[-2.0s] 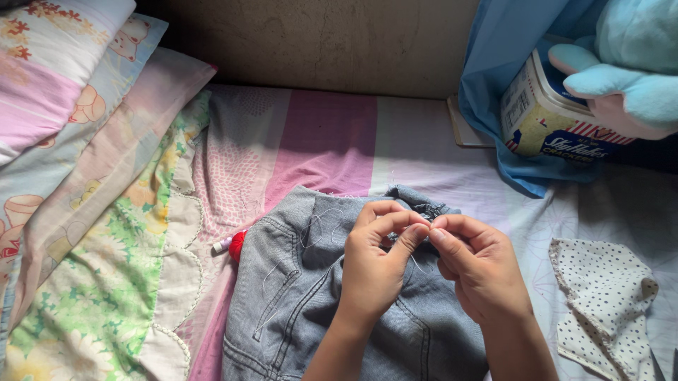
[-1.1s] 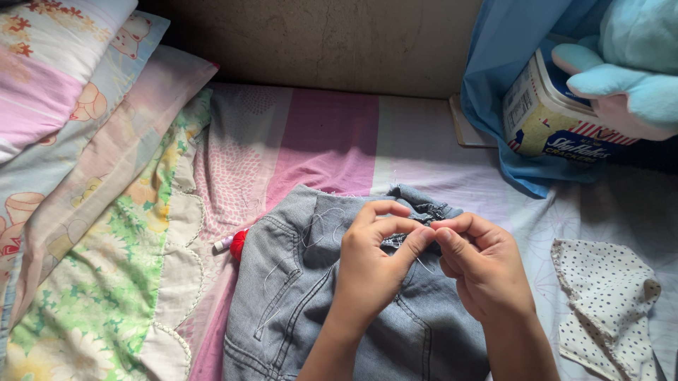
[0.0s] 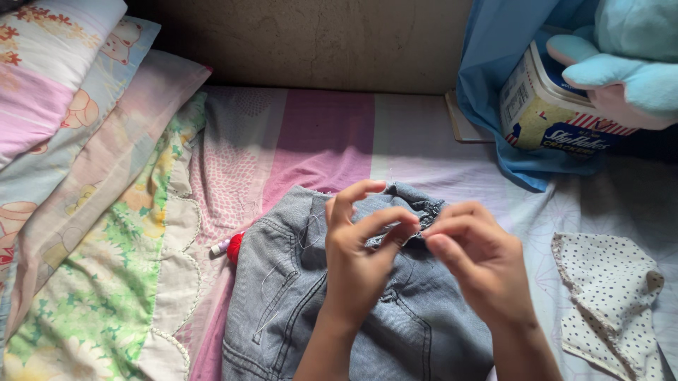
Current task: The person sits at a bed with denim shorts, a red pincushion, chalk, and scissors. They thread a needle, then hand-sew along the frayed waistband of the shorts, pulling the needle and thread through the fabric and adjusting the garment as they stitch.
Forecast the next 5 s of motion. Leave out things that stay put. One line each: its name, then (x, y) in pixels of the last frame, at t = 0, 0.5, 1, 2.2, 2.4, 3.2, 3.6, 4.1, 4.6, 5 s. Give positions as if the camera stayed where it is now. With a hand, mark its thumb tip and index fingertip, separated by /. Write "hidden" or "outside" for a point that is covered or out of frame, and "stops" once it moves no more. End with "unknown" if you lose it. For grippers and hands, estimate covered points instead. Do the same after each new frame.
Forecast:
sewing needle with white thread: (421, 231) (424, 229) (428, 250) (439, 228) (445, 231) (429, 228) (431, 228) (436, 228) (439, 223) (470, 210)
left hand: (412, 232)/(410, 220) (423, 239)/(419, 225) (409, 259)/(421, 252) (430, 231)/(442, 232) (431, 248)/(442, 238) (415, 228)/(425, 228) (421, 229)/(426, 224) (423, 237)/(430, 232) (315, 188)/(327, 188) (336, 202)/(333, 197)
right hand: (434, 237)/(429, 231) (439, 234)/(431, 225) (432, 246)/(421, 243) (446, 233)/(457, 222) (456, 237)/(462, 230) (434, 242)/(441, 226) (434, 233)/(442, 223) (434, 235)/(440, 225) (456, 227)/(456, 217) (491, 206)/(495, 200)

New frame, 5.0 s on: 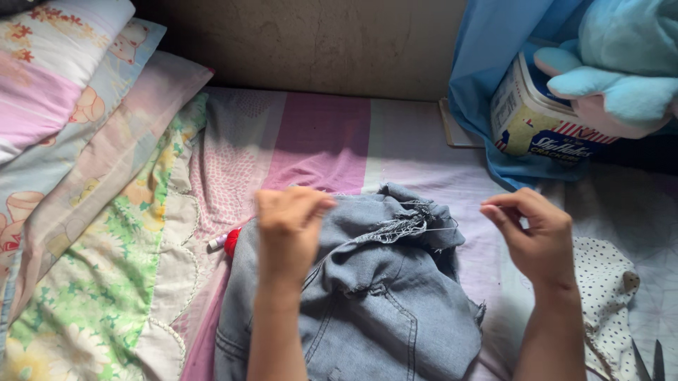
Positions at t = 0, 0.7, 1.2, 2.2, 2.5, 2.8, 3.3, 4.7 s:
grey-blue denim shorts: (347, 294) (347, 294) (347, 294) (347, 294) (347, 294) (351, 297) (361, 284) (387, 250)
sewing needle with white thread: (461, 212) (513, 194) (415, 220) (442, 219) (483, 211) hidden hidden hidden
left hand: (332, 202)/(329, 197) (256, 190)/(251, 191) (412, 227)/(409, 218) (316, 196)/(317, 195) (313, 204)/(309, 193) (346, 191)/(352, 163) (375, 178)/(365, 172) (310, 231)/(302, 222)
right hand: (481, 209)/(485, 203) (516, 191)/(516, 193) (422, 212)/(421, 211) (473, 224)/(471, 225) (525, 207)/(526, 217) (428, 250)/(428, 251) (432, 270)/(440, 266) (400, 263)/(406, 256)

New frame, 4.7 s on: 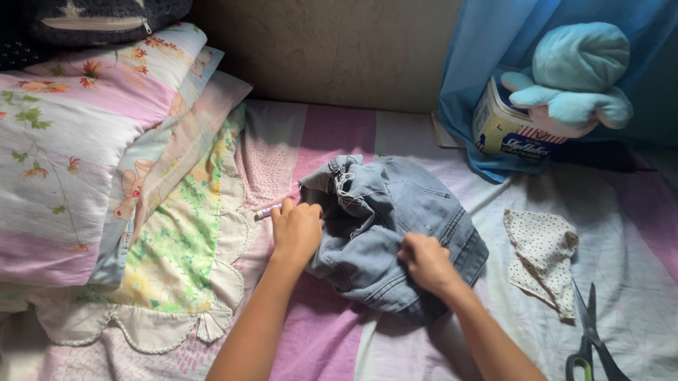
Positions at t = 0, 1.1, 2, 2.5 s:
grey-blue denim shorts: (390, 235) (408, 249) (411, 264) (417, 263)
sewing needle with white thread: hidden hidden (416, 217) (414, 237)
left hand: (323, 221)/(317, 214) (334, 220)/(335, 202) (403, 226)/(395, 210) (402, 234)/(397, 226)
right hand: (400, 251)/(405, 246) (413, 239)/(418, 234) (421, 214)/(426, 210) (425, 246)/(425, 239)

